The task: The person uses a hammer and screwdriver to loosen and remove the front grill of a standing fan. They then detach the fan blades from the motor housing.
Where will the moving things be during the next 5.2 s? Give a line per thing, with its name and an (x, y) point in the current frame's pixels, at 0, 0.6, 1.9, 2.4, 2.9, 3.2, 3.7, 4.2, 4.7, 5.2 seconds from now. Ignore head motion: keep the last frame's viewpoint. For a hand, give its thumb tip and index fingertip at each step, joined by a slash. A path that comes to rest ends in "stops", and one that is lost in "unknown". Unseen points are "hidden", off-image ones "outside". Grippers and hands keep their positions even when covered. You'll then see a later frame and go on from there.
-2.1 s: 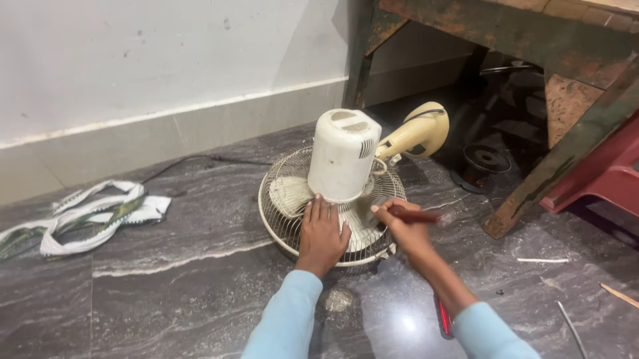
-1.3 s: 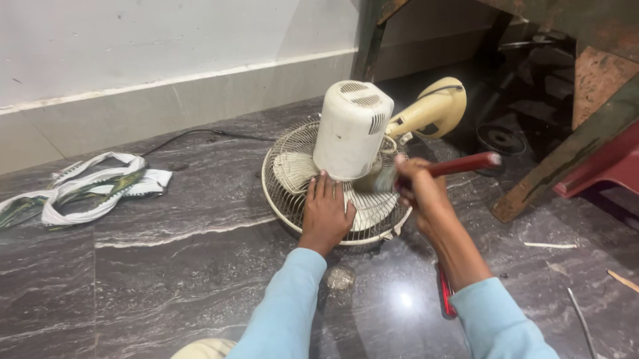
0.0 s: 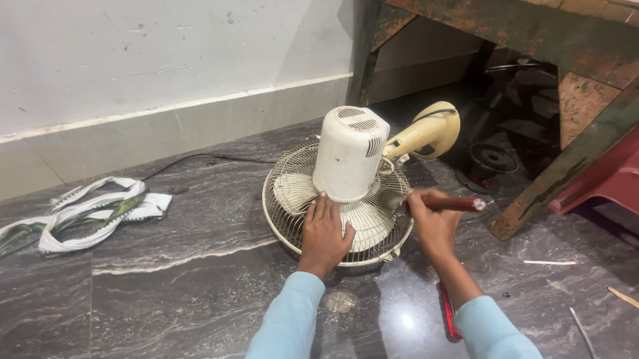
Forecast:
white and cream electric fan: (347, 183) (354, 190) (361, 190) (363, 182) (400, 197) (396, 192) (407, 210) (416, 216) (415, 222) (402, 212)
paintbrush with dark red handle: (429, 202) (452, 190) (392, 190) (407, 170) (436, 215) (426, 210) (399, 200) (377, 219) (392, 265) (385, 253)
left hand: (347, 223)/(335, 202) (347, 225)/(335, 203) (378, 244)/(371, 242) (342, 258)/(326, 195) (432, 299)/(416, 253) (418, 280)/(411, 245) (411, 320)/(413, 250) (429, 337)/(426, 266) (440, 336)/(419, 275) (425, 325)/(404, 252)
right hand: (410, 191)/(412, 196) (421, 187)/(418, 188) (374, 187)/(375, 189) (385, 173)/(382, 182) (409, 215)/(408, 220) (392, 206)/(392, 204) (371, 195)/(369, 200) (364, 212)/(368, 221) (364, 254)/(372, 270) (358, 240)/(361, 254)

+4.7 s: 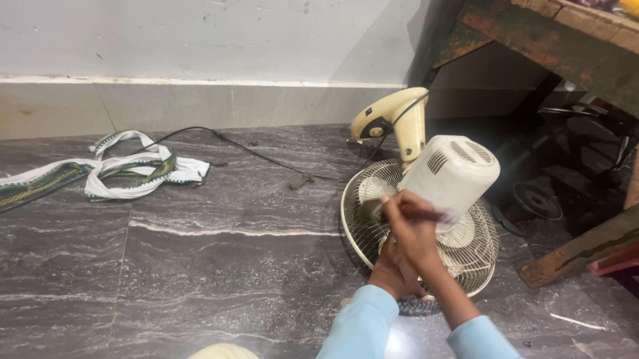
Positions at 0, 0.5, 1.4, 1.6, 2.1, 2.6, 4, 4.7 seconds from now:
white and cream electric fan: (427, 199) (418, 188) (406, 171) (403, 168) (396, 171) (386, 162) (398, 171) (405, 182)
paintbrush with dark red handle: (404, 211) (401, 201) (416, 181) (449, 189) (478, 252) (446, 189) (387, 106) (388, 125)
left hand: (428, 294)/(421, 243) (417, 281)/(412, 220) (396, 267)/(400, 218) (397, 265)/(404, 212) (385, 269)/(392, 208) (374, 261)/(381, 199) (396, 276)/(401, 212) (405, 289)/(410, 223)
right hand: (384, 198)/(387, 213) (381, 187)/(381, 200) (411, 163)/(404, 173) (446, 167)/(436, 181) (480, 248)/(471, 239) (431, 177)/(427, 190) (384, 96)/(379, 108) (381, 112)/(378, 121)

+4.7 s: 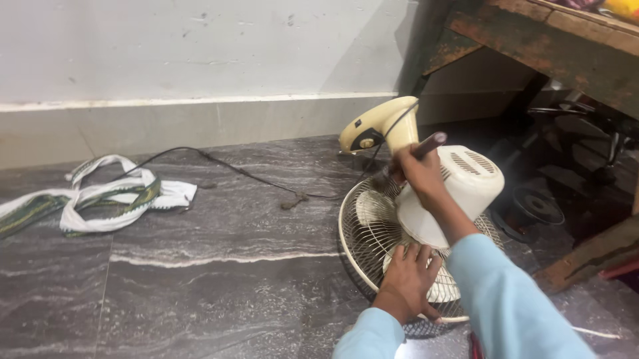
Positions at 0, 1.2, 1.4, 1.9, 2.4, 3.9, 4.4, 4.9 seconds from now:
white and cream electric fan: (425, 214) (440, 233) (442, 229) stops
paintbrush with dark red handle: (407, 162) (407, 177) (446, 191) (420, 205) (415, 184) (419, 190) (433, 188) (419, 182)
left hand: (435, 324)/(434, 255) (449, 340)/(448, 275) (456, 343)/(454, 273) (453, 337)/(449, 269) (448, 333)/(433, 278) (449, 325)/(441, 262) (454, 331)/(447, 267) (452, 332)/(443, 267)
right hand: (400, 150)/(397, 158) (408, 168)/(400, 169) (436, 186)/(431, 186) (415, 210)/(408, 202) (409, 173)/(405, 179) (410, 185)/(404, 187) (424, 180)/(422, 180) (408, 180)/(404, 178)

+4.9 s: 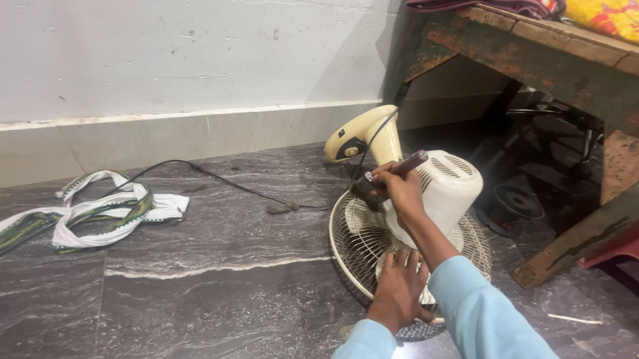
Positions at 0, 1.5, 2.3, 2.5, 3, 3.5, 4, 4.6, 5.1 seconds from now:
paintbrush with dark red handle: (389, 177) (389, 176) (382, 166) (379, 170) (378, 163) (375, 156) (375, 173) stops
right hand: (380, 176)/(376, 174) (387, 181)/(382, 177) (379, 170)/(377, 165) (376, 172)/(374, 175) (374, 168)/(371, 162) (363, 156)/(365, 151) (372, 173)/(372, 163) (368, 175)/(366, 165) (368, 183)/(367, 174)

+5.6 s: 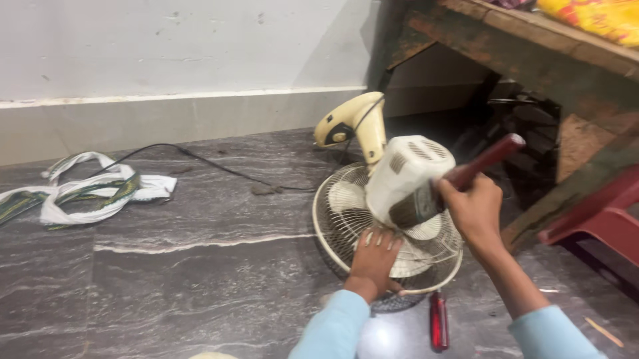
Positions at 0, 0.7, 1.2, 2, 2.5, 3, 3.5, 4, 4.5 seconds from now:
white and cream electric fan: (393, 199) (376, 190) (372, 185) (374, 179) (372, 178) (373, 169) (372, 166) stops
paintbrush with dark red handle: (454, 182) (428, 271) (417, 279) (418, 272) (427, 264) (484, 221) (462, 240) (437, 231) (418, 228)
left hand: (398, 291)/(397, 233) (388, 218)/(344, 186) (417, 158)/(400, 126) (393, 206)/(386, 163) (377, 218)/(368, 201) (385, 206)/(371, 188) (382, 199)/(367, 182) (382, 208)/(368, 182) (368, 217)/(370, 184)
right hand: (440, 179)/(449, 180) (440, 269)/(437, 252) (416, 220)/(418, 238) (419, 260)/(432, 251) (426, 273)/(417, 264) (497, 221)/(482, 231) (467, 243)/(454, 239) (421, 235)/(427, 219) (393, 226)/(395, 223)

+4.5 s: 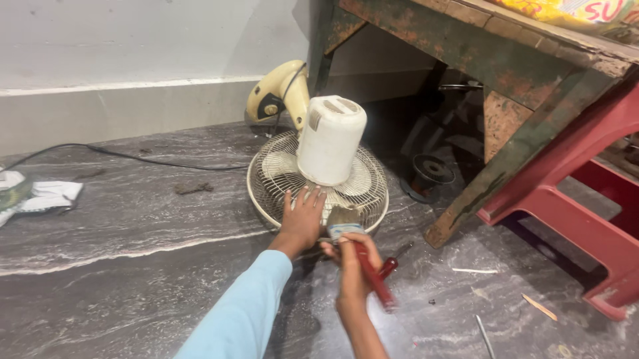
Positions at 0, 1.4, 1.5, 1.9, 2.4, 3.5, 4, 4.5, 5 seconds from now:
white and cream electric fan: (323, 165) (325, 165) (325, 166) (322, 173) (318, 178) (317, 178) (326, 177) (327, 184) (321, 186)
paintbrush with dark red handle: (357, 253) (347, 247) (339, 255) stops
left hand: (324, 225)/(324, 189) (336, 233)/(324, 191) (335, 236)/(324, 195) (358, 192)/(345, 183) (367, 140)/(345, 101) (247, 182)/(237, 182) (355, 117)/(296, 119) (338, 116)/(319, 112) (304, 121)/(290, 99)
right hand: (344, 239)/(347, 235) (375, 257)/(384, 230) (364, 223)/(377, 210) (368, 219)/(364, 219) (365, 224)/(362, 218) (363, 252)/(357, 236) (370, 149)/(383, 128) (367, 174)/(383, 154) (298, 208)/(343, 162)

